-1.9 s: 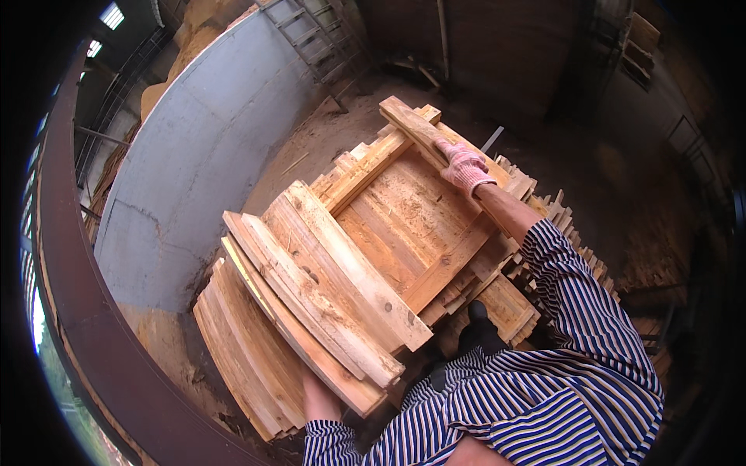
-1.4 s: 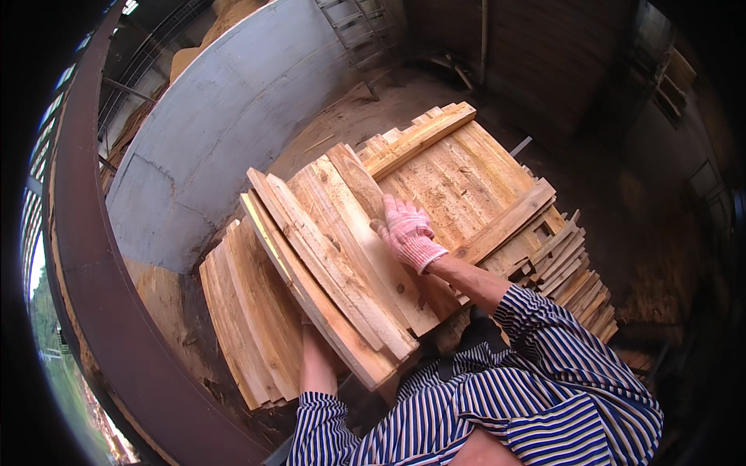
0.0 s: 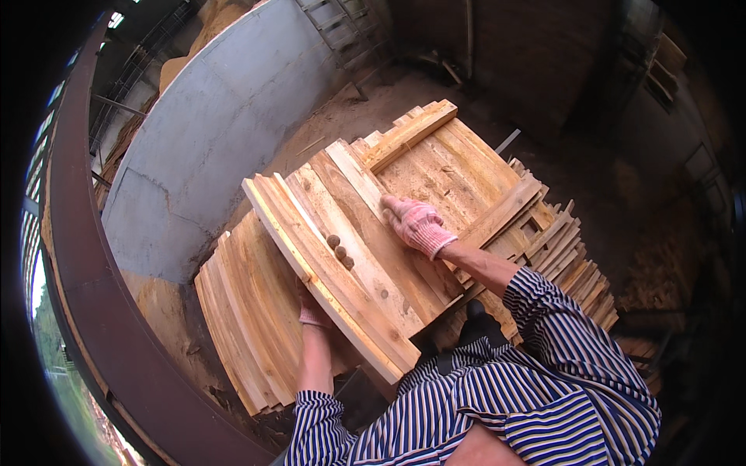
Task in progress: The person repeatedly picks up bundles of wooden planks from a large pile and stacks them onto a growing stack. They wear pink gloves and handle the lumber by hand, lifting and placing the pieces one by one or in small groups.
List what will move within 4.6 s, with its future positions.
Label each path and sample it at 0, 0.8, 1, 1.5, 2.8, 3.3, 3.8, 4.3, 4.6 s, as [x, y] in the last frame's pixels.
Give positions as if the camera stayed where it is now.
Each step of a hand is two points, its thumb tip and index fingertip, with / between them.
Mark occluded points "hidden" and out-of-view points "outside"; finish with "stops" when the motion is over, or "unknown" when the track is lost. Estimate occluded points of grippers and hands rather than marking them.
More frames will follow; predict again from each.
bundle of wooden planks: hidden [344, 267] [344, 262] [378, 196] [428, 208] [517, 189] hidden hidden hidden
bundle of wooden planks: hidden hidden hidden hidden hidden hidden [546, 229] [529, 238] [528, 235]
right hand: [383, 216]/[387, 203] [411, 197]/[405, 175] [400, 218]/[411, 193] [388, 226]/[383, 178] [496, 256]/[510, 249] [542, 296]/[552, 305] [547, 283]/[552, 289] [532, 249]/[540, 254] [530, 251]/[529, 250]

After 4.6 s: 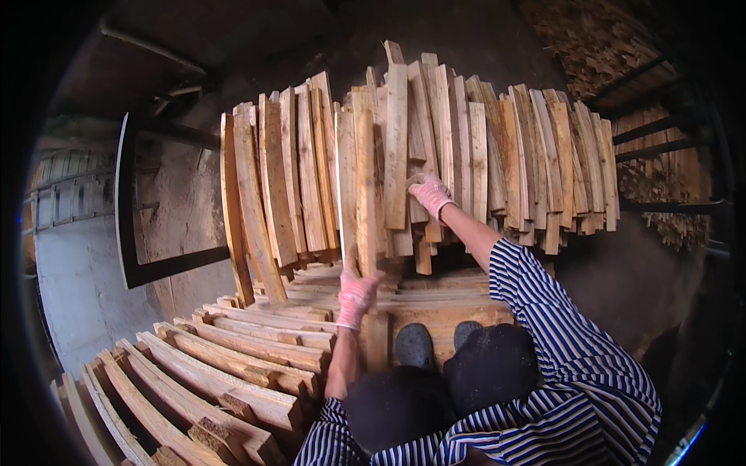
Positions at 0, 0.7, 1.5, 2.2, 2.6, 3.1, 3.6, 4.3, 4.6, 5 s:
bundle of wooden planks: [361, 192] [370, 195] [377, 168] [382, 157] [390, 152] [419, 162] [430, 153] hidden hidden hidden
left hand: [384, 274]/[357, 244] [387, 237]/[365, 219] [367, 217]/[363, 219] [390, 200]/[380, 209] [406, 205]/[376, 212] [424, 181]/[403, 186] [396, 184]/[403, 175] unknown
right hand: [409, 187]/[408, 183] [419, 208]/[428, 185] [394, 218]/[422, 190] [392, 225]/[414, 222] [410, 222]/[417, 222] [427, 216]/[455, 202] [488, 193]/[453, 199] unknown

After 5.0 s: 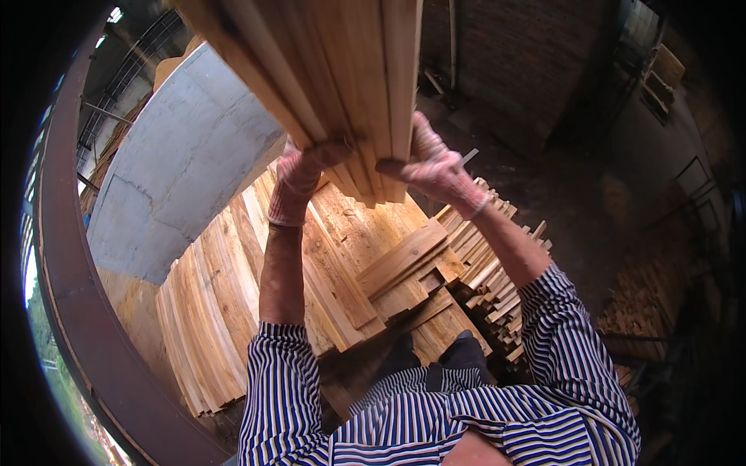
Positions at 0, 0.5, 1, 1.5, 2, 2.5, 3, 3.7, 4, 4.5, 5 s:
bundle of wooden planks: [332, 76] [295, 160] [312, 243] [323, 231] [329, 208] [362, 222] [426, 216] hidden hidden hidden hidden
bundle of wooden planks: hidden hidden hidden hidden hidden hidden hidden [494, 249] [494, 249] [502, 259] [508, 254]
left hand: [342, 147]/[335, 121] [259, 172]/[279, 145] [287, 242]/[284, 227] [304, 209]/[326, 198] [310, 192]/[342, 189] [357, 209]/[340, 186] [381, 198]/[370, 166] [473, 296]/[468, 297] [463, 268]/[451, 280] [471, 271]/[473, 279] [497, 263]/[491, 264]
right hand: [375, 170]/[385, 121] [304, 187]/[310, 102] [336, 230]/[350, 205] [383, 210]/[387, 170] [318, 244]/[342, 201] [376, 206]/[390, 180] [454, 245]/[473, 219] [503, 326]/[511, 328] [499, 303]/[502, 304] [493, 277]/[504, 279] [492, 272]/[503, 275]

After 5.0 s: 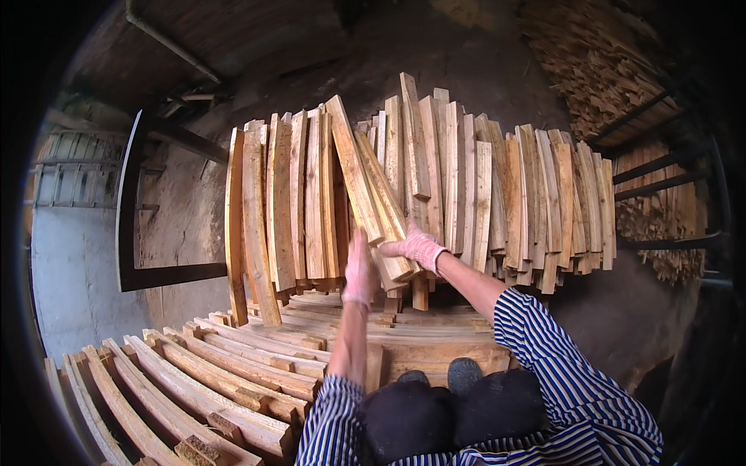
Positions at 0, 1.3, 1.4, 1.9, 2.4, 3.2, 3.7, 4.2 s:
bundle of wooden planks: [371, 192] [407, 240] [398, 224] hidden hidden hidden hidden hidden
left hand: [367, 232]/[365, 236] [374, 229]/[389, 229] [368, 228]/[382, 224] unknown
right hand: [380, 253]/[406, 224] [430, 272]/[443, 261] [441, 308]/[469, 255] unknown

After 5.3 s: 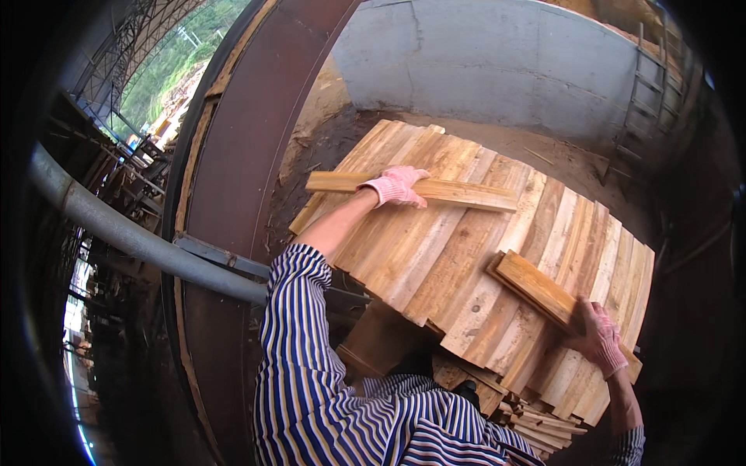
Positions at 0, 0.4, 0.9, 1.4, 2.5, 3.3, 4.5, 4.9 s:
bundle of wooden planks: [559, 309] [587, 276] [576, 227] [555, 176] hidden hidden hidden hidden
wooden plank: [410, 190] [413, 164] [433, 156] [455, 153] hidden hidden hidden hidden
bundle of wooden planks: hidden hidden hidden hidden [570, 425] [566, 418] [544, 428] [541, 435]
left hand: [423, 208]/[426, 174] [409, 176]/[420, 149] [426, 166]/[441, 144] [456, 178]/[470, 148] [515, 408]/[515, 401] [541, 403]/[545, 402] [513, 424]/[518, 419] [521, 395]/[534, 388]
right hand: [569, 345]/[582, 298] [587, 276]/[591, 243] [583, 217]/[578, 206] [568, 192]/[574, 177] [489, 436]/[488, 445] [513, 419]/[514, 424] [524, 419]/[516, 426] [516, 432]/[515, 426]

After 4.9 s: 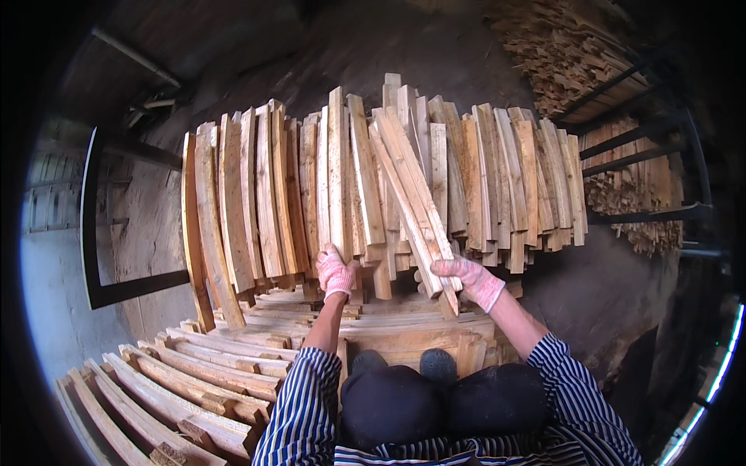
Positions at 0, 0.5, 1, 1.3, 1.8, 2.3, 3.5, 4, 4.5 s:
bundle of wooden planks: [414, 204] [381, 205] [372, 80] hidden hidden hidden hidden hidden hidden
left hand: [354, 264]/[329, 245] [387, 242]/[379, 253] [377, 137]/[381, 144] unknown
right hand: [436, 268]/[422, 264] [403, 280]/[398, 261] [434, 281]/[446, 213] outside/[579, 359] unknown

